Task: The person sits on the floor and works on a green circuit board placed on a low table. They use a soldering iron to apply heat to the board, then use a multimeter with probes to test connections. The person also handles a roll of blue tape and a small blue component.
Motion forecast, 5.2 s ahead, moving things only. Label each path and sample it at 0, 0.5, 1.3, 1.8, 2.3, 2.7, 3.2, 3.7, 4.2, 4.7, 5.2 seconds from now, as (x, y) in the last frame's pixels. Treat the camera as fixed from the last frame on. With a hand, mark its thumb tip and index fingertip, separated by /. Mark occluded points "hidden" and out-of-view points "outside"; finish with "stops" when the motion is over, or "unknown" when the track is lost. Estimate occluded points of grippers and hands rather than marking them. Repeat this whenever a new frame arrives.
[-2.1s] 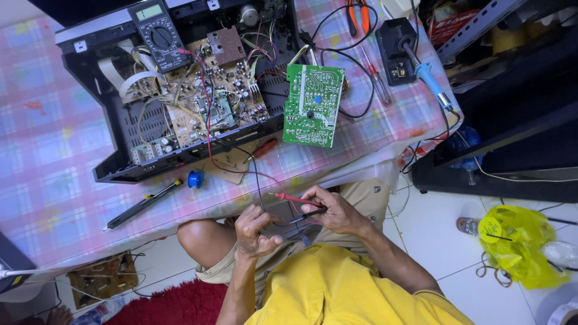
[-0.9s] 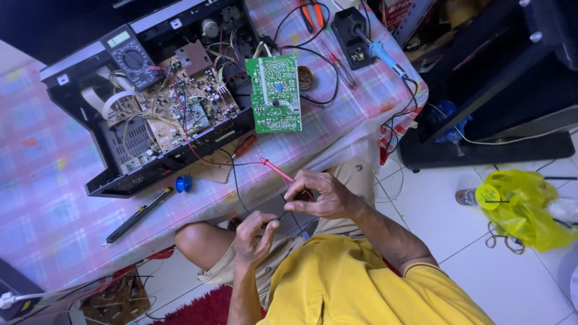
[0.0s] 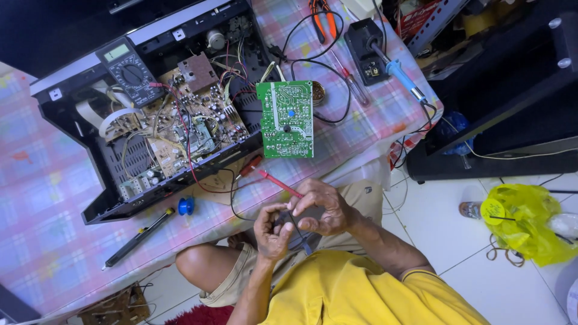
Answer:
red multimeter probe: (284, 187) (262, 214) (249, 212) (241, 209) (245, 205) (254, 203) (257, 205) (256, 204) (254, 202) (256, 200) (257, 198)
black multimeter probe: (289, 217) (265, 221) (251, 216) (247, 214) (252, 213) (257, 213) (259, 213) (258, 212) (256, 211) (258, 209) (259, 207)
left hand: (292, 221)/(286, 202) (276, 215)/(293, 216) (259, 211)/(277, 218) (255, 210)/(272, 216) (257, 212)/(269, 205) (263, 211)/(278, 208) (265, 214)/(280, 210) (265, 212)/(278, 209) (263, 210)/(277, 207) (264, 207)/(278, 205) (265, 206)/(278, 204)
right hand: (300, 226)/(293, 216) (290, 245)/(296, 239) (273, 233)/(278, 230) (267, 232)/(272, 229) (270, 231)/(271, 226) (274, 234)/(277, 228) (276, 235)/(277, 232) (274, 235)/(275, 231) (272, 235)/(274, 229) (276, 227)/(276, 220) (276, 226)/(276, 220)

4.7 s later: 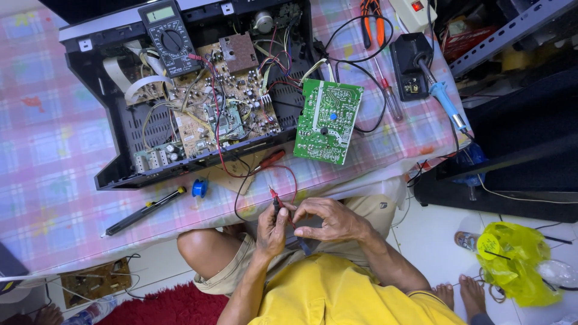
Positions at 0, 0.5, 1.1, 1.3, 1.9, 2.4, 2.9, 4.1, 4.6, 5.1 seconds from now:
red multimeter probe: (276, 198) (279, 196) (282, 195) (282, 195) (280, 197) (299, 188) (301, 195) (358, 224) (372, 162) (374, 143)
black multimeter probe: (276, 207) (277, 205) (281, 204) (280, 204) (279, 206) (278, 204) (276, 207) (274, 213) (284, 176) (289, 171)
left hand: (283, 206)/(296, 207) (284, 205)/(297, 206) (288, 206)/(300, 207) (287, 206)/(299, 207) (285, 208)/(296, 208) (284, 205)/(297, 195) (269, 212)/(292, 204) (274, 218)/(288, 209) (286, 181)/(293, 172) (291, 181)/(294, 167)
right hand: (294, 230)/(294, 223) (295, 229)/(295, 222) (299, 230)/(297, 222) (298, 230)/(297, 222) (295, 232)/(294, 224) (304, 214)/(303, 205) (315, 220)/(308, 206) (329, 209)/(337, 211) (356, 171)/(356, 161) (365, 157)/(388, 140)

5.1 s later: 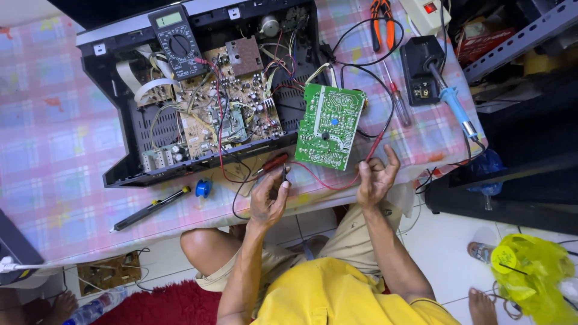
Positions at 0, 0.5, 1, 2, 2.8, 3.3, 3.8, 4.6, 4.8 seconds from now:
red multimeter probe: (374, 148) (354, 149) (368, 155) (361, 159) (358, 149) (372, 186) (360, 179) (344, 185) (345, 184)
black multimeter probe: (284, 174) (282, 176) (276, 176) (278, 180) (277, 187) (277, 195) (287, 182) (306, 191) (303, 190)
left hand: (286, 184)/(289, 171) (283, 185)/(278, 165) (279, 184)/(271, 176) (276, 183)/(288, 183) (274, 186)/(284, 178) (285, 200)/(289, 184) (286, 192)/(296, 178) (323, 213)/(316, 189) (315, 208)/(314, 193)
right hand: (364, 163)/(388, 146) (348, 167)/(344, 160) (352, 165)/(358, 155) (357, 160)/(358, 151) (359, 157)/(362, 148) (364, 186)/(365, 179) (349, 178)/(366, 158) (342, 185)/(346, 159) (342, 184)/(353, 155)

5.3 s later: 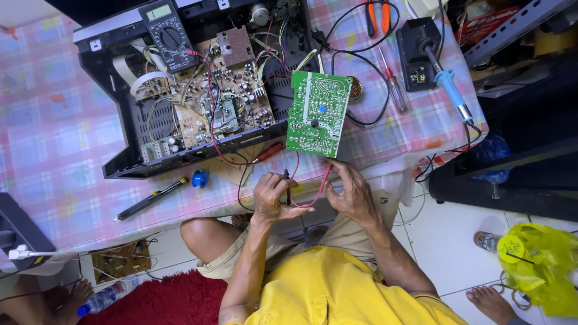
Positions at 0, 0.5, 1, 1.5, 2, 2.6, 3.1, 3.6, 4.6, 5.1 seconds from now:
red multimeter probe: (326, 175) (324, 182) (321, 187) (321, 186) (317, 183) (327, 177) (329, 178) (330, 178) (337, 165) (336, 156)
black multimeter probe: (287, 182) (294, 184) (294, 193) (294, 190) (289, 186) (287, 178) (293, 188) (304, 180) (301, 180) (300, 175)
left hand: (311, 206)/(294, 189) (309, 190)/(304, 188) (307, 200)/(303, 198) (307, 198)/(305, 195) (302, 196)/(300, 193) (301, 189)/(297, 188) (296, 204)/(296, 200) (307, 197)/(305, 190) (309, 193)/(302, 191) (308, 187)/(307, 185)
right hand: (325, 182)/(325, 162) (324, 195)/(323, 170) (315, 205)/(316, 173) (316, 205)/(316, 173) (322, 195)/(314, 171) (332, 182)/(326, 161) (334, 185)/(327, 162) (328, 185)/(326, 162) (339, 159)/(334, 146) (336, 156)/(332, 138)

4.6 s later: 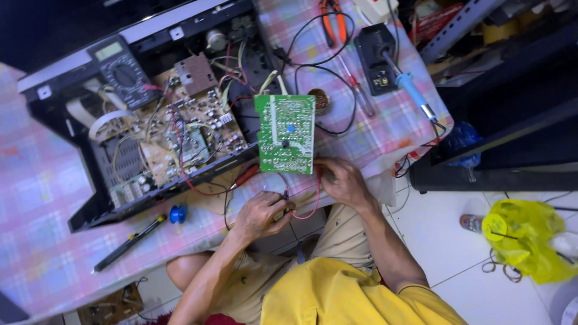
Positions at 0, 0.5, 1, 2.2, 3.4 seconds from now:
red multimeter probe: (319, 178) (316, 169) (319, 167) (322, 167) (335, 171)
black multimeter probe: (285, 199) (284, 194) (280, 187) (277, 183) (293, 181)
left hand: (294, 211)/(288, 210) (293, 205)/(292, 203) (294, 198)/(290, 195) (292, 191)/(290, 191) (301, 195)/(304, 191)
right hand: (320, 172)/(312, 160) (317, 168)/(309, 152) (316, 160)/(312, 153) (321, 160)/(318, 149) (332, 164)/(328, 149)

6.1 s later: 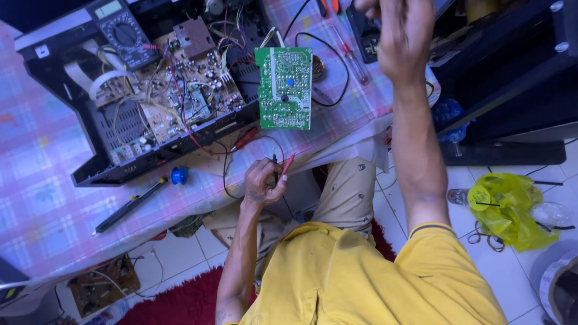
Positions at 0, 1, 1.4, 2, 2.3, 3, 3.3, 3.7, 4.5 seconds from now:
red multimeter probe: (286, 166) hidden hidden (290, 185) (294, 194) (297, 174) (294, 167) (304, 165) (267, 146)
black multimeter probe: (275, 165) (279, 165) (272, 172) (277, 182) (280, 195) (282, 171) (279, 162) (288, 161) (253, 141)
left hand: (285, 175)/(280, 175) (284, 179)/(285, 172) (277, 188)/(277, 179) (285, 188)/(283, 189) (289, 203)/(282, 203) (293, 179)/(288, 176) (291, 172)/(287, 172) (297, 171)/(294, 168) (272, 162)/(271, 156)
right hand: (392, 0)/(373, 5) (346, 133)/(334, 122) (359, 135)/(346, 116) (349, 135)/(340, 118) (357, 158)/(356, 155) (387, 162)/(385, 151) (374, 183)/(376, 181) (352, 160)/(369, 166) (266, 156)/(269, 149)

